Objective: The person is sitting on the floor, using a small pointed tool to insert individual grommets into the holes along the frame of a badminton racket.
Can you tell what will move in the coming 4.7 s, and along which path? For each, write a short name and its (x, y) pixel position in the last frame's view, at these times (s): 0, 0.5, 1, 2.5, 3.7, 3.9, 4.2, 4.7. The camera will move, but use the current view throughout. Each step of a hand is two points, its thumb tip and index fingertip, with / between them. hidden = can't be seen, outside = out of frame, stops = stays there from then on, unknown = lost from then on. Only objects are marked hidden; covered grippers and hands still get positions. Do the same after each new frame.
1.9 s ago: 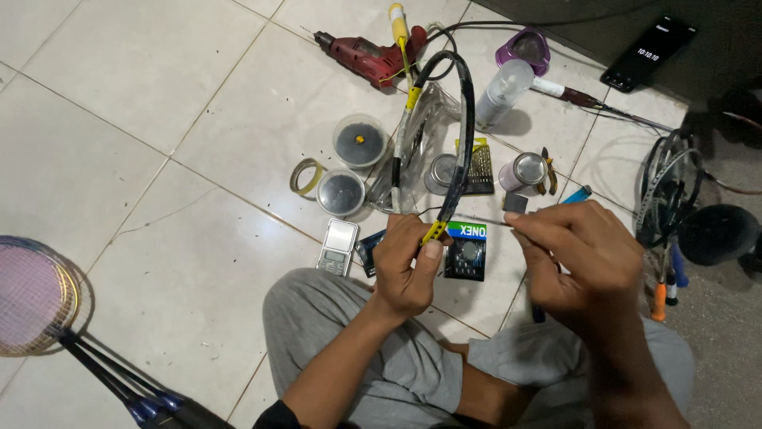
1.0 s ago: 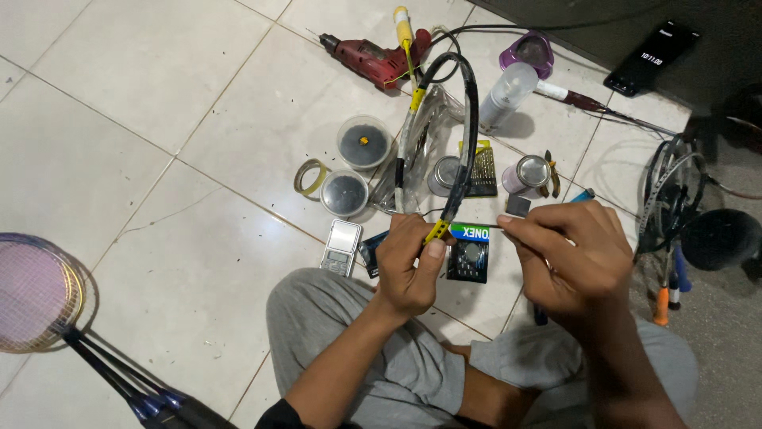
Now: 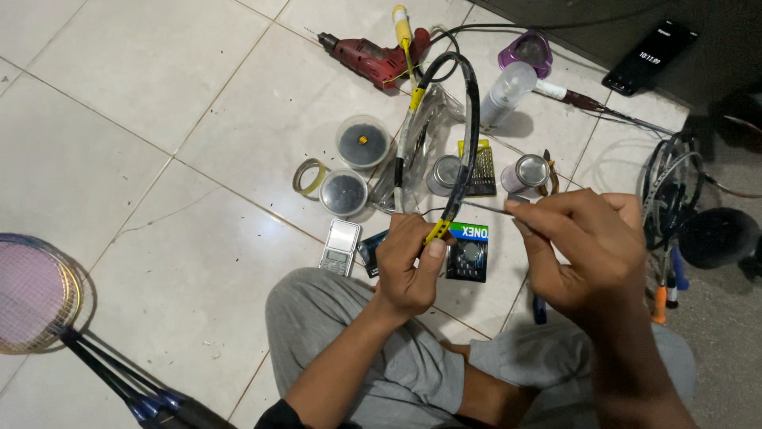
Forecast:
black and yellow unstrung badminton racket: (433, 126) (433, 127) (434, 126) (422, 124) (390, 113) (389, 114) (392, 111) (435, 129)
thin pointed metal tool: (488, 209) (484, 221) (483, 220) (464, 209) (414, 194) (416, 191) (416, 204) (474, 215)
left hand: (438, 242)/(453, 246) (438, 242)/(452, 243) (438, 243)/(452, 244) (418, 242)/(429, 254) (376, 242)/(393, 230) (377, 241)/(396, 231) (380, 240)/(401, 240) (429, 248)/(440, 254)
right hand: (521, 213)/(509, 208) (516, 218)/(505, 220) (513, 217)/(504, 216) (495, 211)/(483, 206) (455, 191)/(433, 195) (452, 184)/(431, 182) (444, 194)/(431, 196) (508, 216)/(489, 218)

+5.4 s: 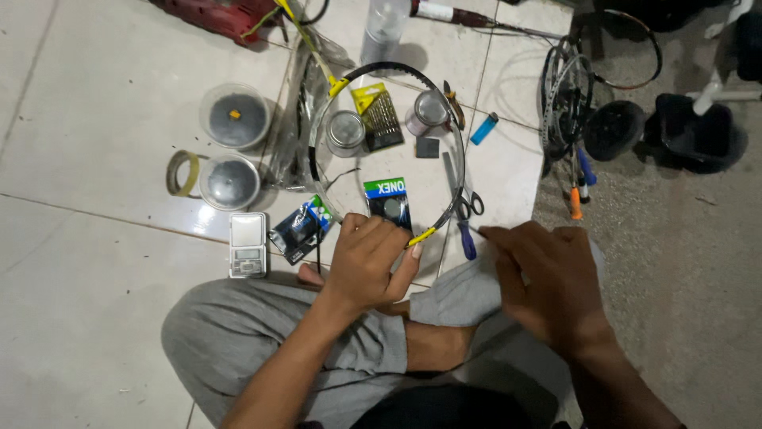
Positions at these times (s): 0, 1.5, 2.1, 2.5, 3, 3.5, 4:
black and yellow unstrung badminton racket: (375, 133) (369, 129) (365, 125) (363, 125) (364, 124) (168, 78) (412, 174)
thin pointed metal tool: (474, 230) (455, 220) (443, 227) (454, 206) (443, 228) (459, 192) hidden
left hand: (415, 244)/(400, 255) (409, 246)/(403, 247) (405, 244)/(399, 247) (404, 245)/(399, 248) (403, 246)/(400, 247) (103, 282)/(164, 280) (233, 213)/(248, 249)
right hand: (503, 252)/(480, 233) (465, 227)/(463, 228) (457, 236)/(455, 228) (469, 217)/(462, 211) (466, 235)/(457, 230) (476, 200)/(463, 198) (512, 173)/(503, 143)

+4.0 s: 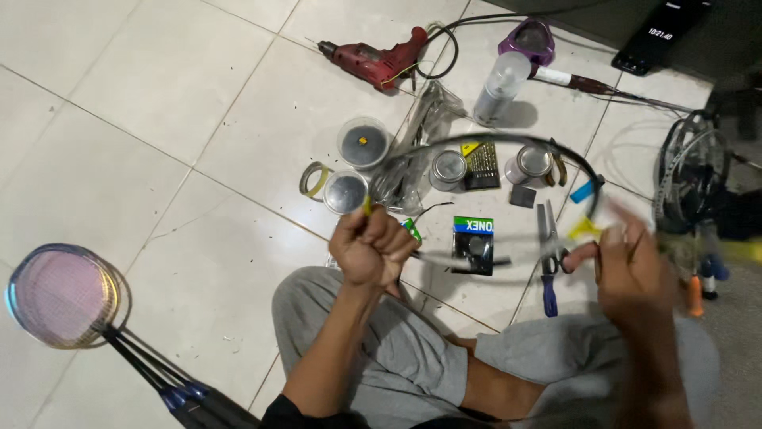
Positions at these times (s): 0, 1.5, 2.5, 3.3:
black and yellow unstrung badminton racket: (512, 209) (544, 262) stops
left hand: (362, 210)/(365, 241) (435, 221)/(428, 251) stops
right hand: (611, 225)/(606, 199) (485, 224)/(481, 216) (487, 239)/(485, 232) (477, 219)/(476, 214)

